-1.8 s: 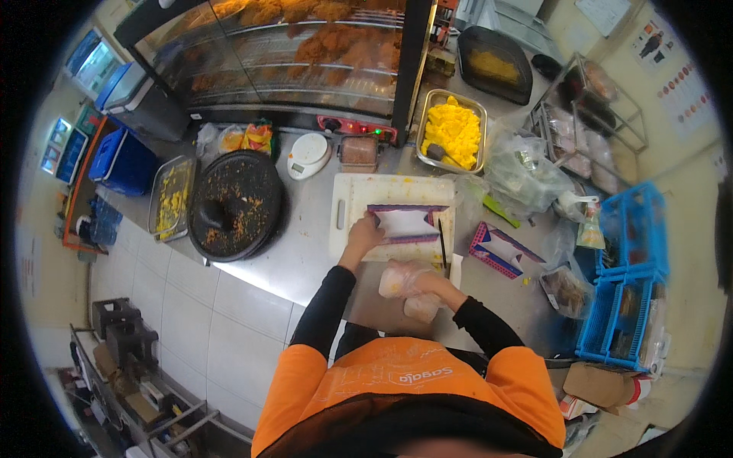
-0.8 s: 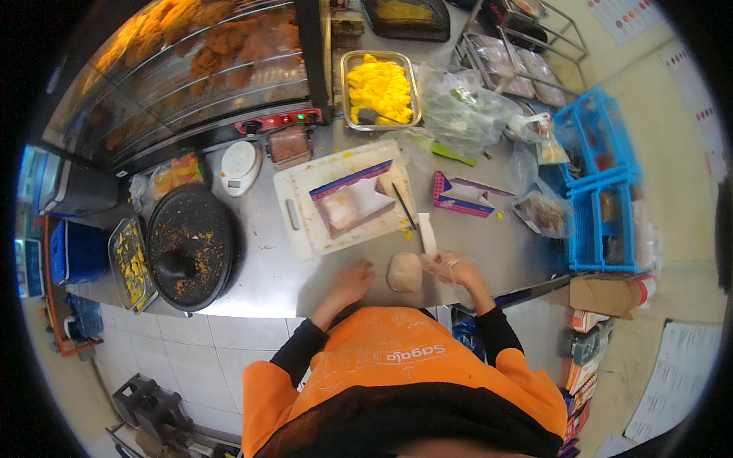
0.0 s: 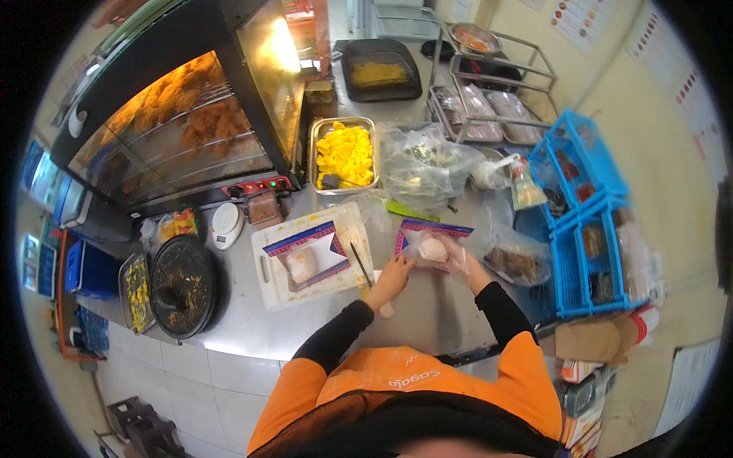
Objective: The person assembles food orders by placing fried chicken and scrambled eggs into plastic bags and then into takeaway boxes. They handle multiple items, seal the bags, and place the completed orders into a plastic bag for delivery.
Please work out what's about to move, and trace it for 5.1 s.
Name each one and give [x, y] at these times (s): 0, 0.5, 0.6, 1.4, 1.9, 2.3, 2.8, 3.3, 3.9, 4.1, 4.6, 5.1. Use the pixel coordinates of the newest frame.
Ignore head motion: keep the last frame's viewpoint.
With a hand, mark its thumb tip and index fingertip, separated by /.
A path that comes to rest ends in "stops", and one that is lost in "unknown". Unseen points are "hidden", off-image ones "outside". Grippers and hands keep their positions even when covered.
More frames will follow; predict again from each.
pink and blue takeaway box: [307, 256] [307, 256] [307, 256] [307, 256] [307, 256] [307, 256] [307, 256] [307, 256] [307, 256] [307, 256] [307, 256] [315, 243]
pink and blue takeaway box: [433, 244] [432, 248] [433, 247] [392, 236] stops
wrapped white rice portion: [432, 248] [416, 263] [419, 246] stops
white paper order receipt: [77, 121] [77, 121] [77, 121] [87, 127] [121, 187] [146, 190] [216, 133] [143, 177] [141, 260] [143, 260] [195, 253] [290, 263]
sliding glass warmer door: [206, 132] [206, 132] [206, 132] [206, 132] [206, 132] [206, 132] [208, 123] [158, 156] [150, 154] stops
fried chicken piece: hidden hidden hidden hidden hidden hidden hidden [207, 121] [194, 121] [197, 122] [322, 228] [316, 237]
left hand: [404, 274]/[413, 261] [355, 270]/[351, 246] [236, 225]/[223, 213] [77, 135]/[80, 128] [109, 191]/[115, 181] [121, 174]/[135, 163] [233, 124]/[237, 106] [164, 173]/[163, 140] [143, 273]/[147, 270] [146, 273]/[150, 270] [210, 270]/[207, 241] [300, 273]/[291, 257]
right hand: [425, 247]/[427, 241] [422, 262]/[431, 250] [434, 275]/[445, 266] [228, 256]/[236, 246] [123, 207]/[130, 193] [175, 265]/[183, 262] [251, 218]/[254, 217] [209, 166]/[222, 158] [183, 133]/[204, 119] [186, 134]/[200, 111] [295, 238]/[324, 228] [302, 243]/[326, 233]

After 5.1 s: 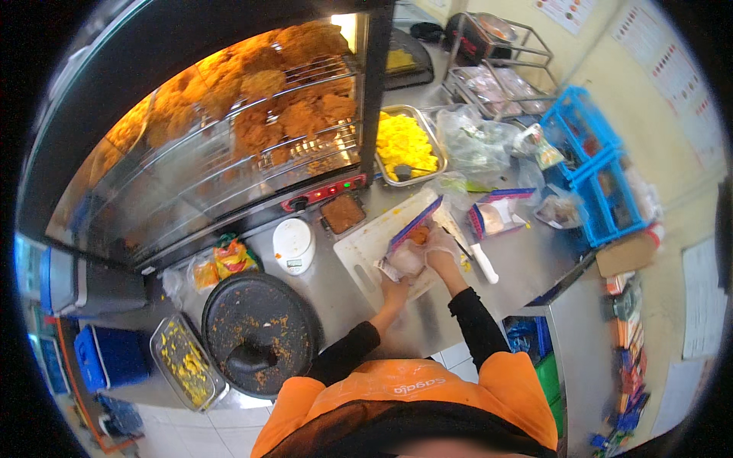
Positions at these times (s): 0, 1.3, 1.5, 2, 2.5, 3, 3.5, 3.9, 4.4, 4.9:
pink and blue takeaway box: [500, 213] [500, 213] [500, 213] [500, 213] [500, 213] [500, 213] [500, 213] [500, 213] [517, 203] [510, 213]
white paper order receipt: [391, 270] [270, 340] [258, 341] [258, 333] [261, 334] [356, 316] [482, 279] [480, 284] [473, 289] [487, 288]
small fried chicken piece: [338, 105] [341, 107] [333, 112] [342, 125] [366, 135] [513, 203] [520, 208] stops
left hand: [407, 277]/[386, 264] [277, 329]/[283, 323] [265, 331]/[269, 325] [263, 327]/[273, 320] [264, 329]/[272, 317] [375, 322]/[365, 296] [496, 280]/[473, 257] [494, 279]/[462, 262] [489, 284]/[461, 268] [501, 301]/[496, 293]
right hand: [412, 245]/[429, 228] [326, 121]/[333, 101] [324, 119]/[333, 116] [335, 123]/[333, 127] [355, 155]/[376, 144] [505, 211]/[515, 209] [525, 211]/[525, 206] [535, 210]/[533, 205] [527, 211]/[521, 200] [548, 208]/[544, 201]

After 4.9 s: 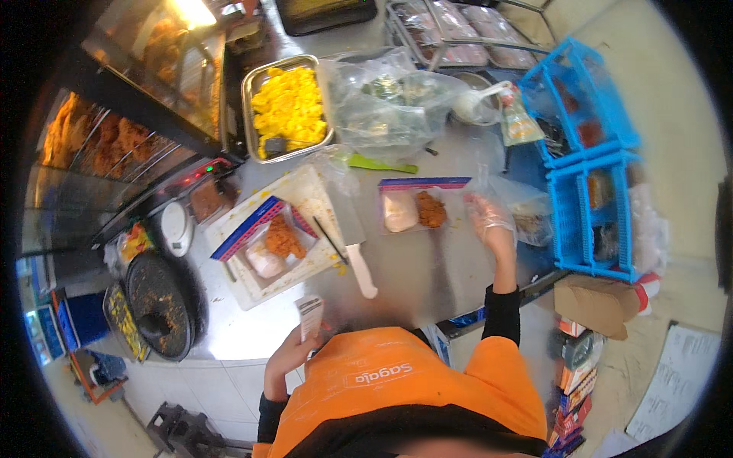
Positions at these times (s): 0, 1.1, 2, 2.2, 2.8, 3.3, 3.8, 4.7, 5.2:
white paper order receipt: [310, 318] [277, 342] [154, 341] [153, 341] [139, 350] hidden hidden [132, 351] [143, 332]
small fried chicken piece: [431, 210] [440, 220] [148, 212] [143, 193] [156, 179] [142, 162] [142, 162] [142, 162] hidden
fried chicken piece: hidden hidden hidden hidden hidden hidden hidden [114, 137] [181, 225]
left hand: [321, 341]/[327, 325] [291, 359]/[275, 327] [162, 357]/[160, 325] [161, 356]/[157, 326] [143, 362]/[141, 329] unknown
right hand: [469, 212]/[467, 199] [433, 234]/[443, 202] [145, 235]/[155, 191] [138, 209]/[152, 174] [150, 190]/[167, 163] [143, 173]/[160, 151] [147, 103]/[152, 96] [139, 133]/[138, 124] [197, 232]/[207, 200]

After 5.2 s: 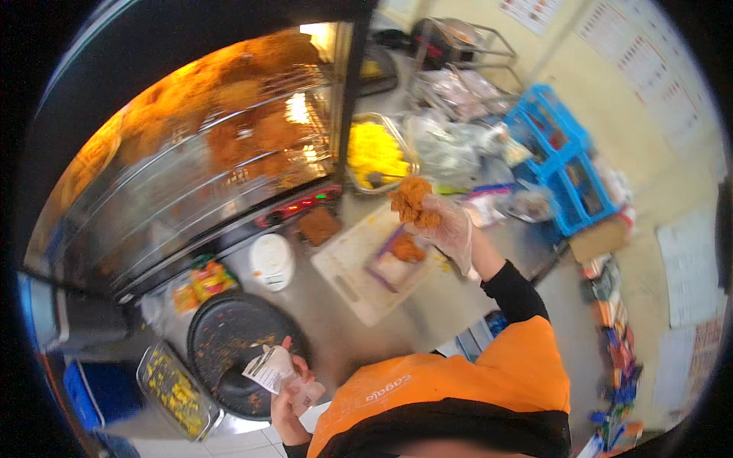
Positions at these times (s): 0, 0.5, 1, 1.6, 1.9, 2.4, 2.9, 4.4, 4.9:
white paper order receipt: [278, 374] [491, 239] [482, 245] [467, 233] [472, 228] [465, 285] [392, 288] [367, 212] [369, 216]
fried chicken piece: [412, 202] [491, 199] [491, 217] stops
small green sauce sachet: hidden hidden [457, 135] [429, 141] [453, 122] [509, 217] [497, 217] hidden hidden
left hand: [299, 395]/[288, 345] [485, 252]/[489, 230] [492, 259]/[478, 232] [484, 243]/[468, 220] [483, 224]/[477, 213] [466, 273]/[462, 264] [397, 283]/[392, 275] [372, 196]/[376, 199] [374, 199]/[377, 199]
right hand: [421, 209]/[411, 192] [492, 206]/[494, 195] [469, 136]/[469, 135] [428, 144]/[426, 137] [458, 128]/[454, 124] [513, 220]/[508, 213] [501, 216]/[498, 210] [385, 177]/[375, 170] [388, 184]/[382, 178]

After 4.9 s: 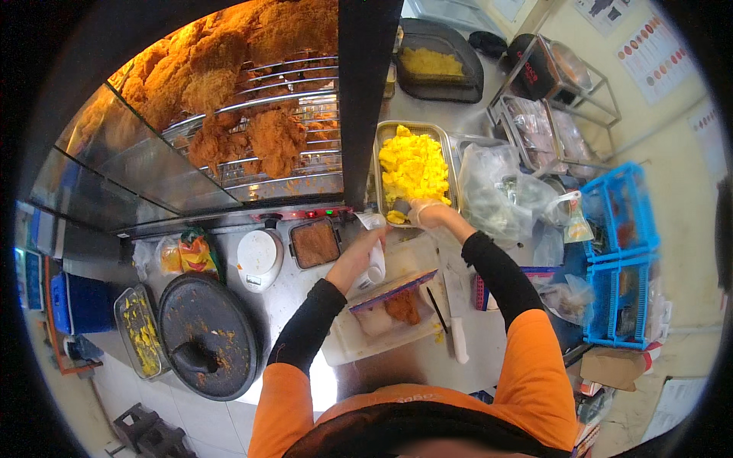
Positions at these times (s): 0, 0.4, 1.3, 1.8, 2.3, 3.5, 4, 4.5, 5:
white paper order receipt: [373, 245] [373, 244] [368, 362] [372, 354] [368, 351] [302, 361] [372, 358] [371, 352] [362, 345]
dark serving spoon: [402, 207] [393, 213] [437, 308] [424, 303] [440, 288] [416, 210] [433, 299] [429, 301] [439, 283]
left hand: [386, 229]/[392, 228] [387, 230]/[388, 233] [370, 367]/[371, 354] [377, 357]/[375, 340] [373, 359]/[370, 336] [321, 368]/[302, 340] [374, 374]/[369, 351] [377, 368]/[370, 359] [374, 357]/[369, 347]
right hand: [411, 215]/[408, 204] [390, 219]/[399, 210] [442, 307]/[438, 316] [429, 314]/[434, 293] [438, 306]/[444, 286] [410, 218]/[419, 210] [426, 317]/[435, 294] [423, 318]/[439, 299] [432, 305]/[450, 281]

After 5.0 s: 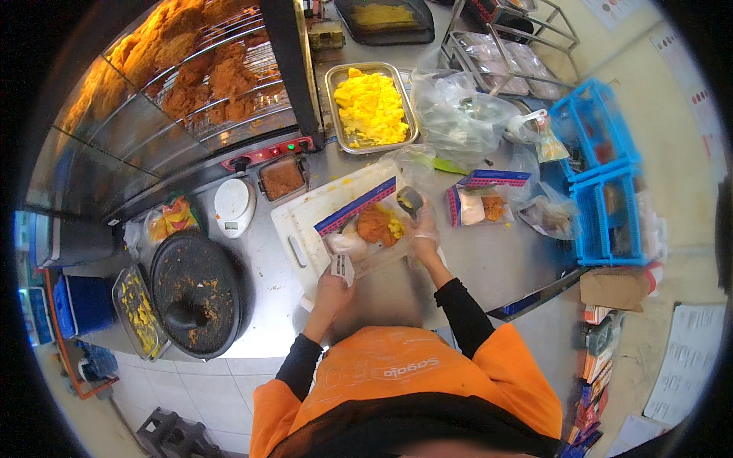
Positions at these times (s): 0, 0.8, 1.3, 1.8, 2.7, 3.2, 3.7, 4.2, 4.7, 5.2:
pink and blue takeaway box: [486, 199] [486, 199] [486, 199] [486, 199] [486, 199] [490, 177] [485, 180] [479, 200] stops
white paper order receipt: [340, 270] [276, 241] [338, 169] [340, 163] [246, 208] [469, 213] [469, 200] [426, 257] [344, 300] [359, 281]
dark serving spoon: [409, 200] [408, 130] [385, 129] [357, 131] [513, 181] [500, 178] [507, 173] [410, 128] [399, 135] [514, 146]
left hand: [353, 281]/[348, 273] [297, 251]/[295, 218] [348, 161]/[347, 157] [349, 153]/[351, 160] [290, 208]/[290, 198] [472, 226]/[477, 206] [470, 210]/[471, 190] [440, 272]/[432, 233] [365, 310]/[348, 273] [379, 294]/[367, 255]
right hand: [405, 222]/[419, 197] [409, 143]/[414, 125] [386, 138]/[389, 141] [363, 138]/[364, 129] [508, 178]/[509, 198] [500, 192]/[508, 175] [502, 186]/[511, 177] [430, 142]/[425, 126] [406, 146]/[406, 136] [506, 152]/[511, 144]

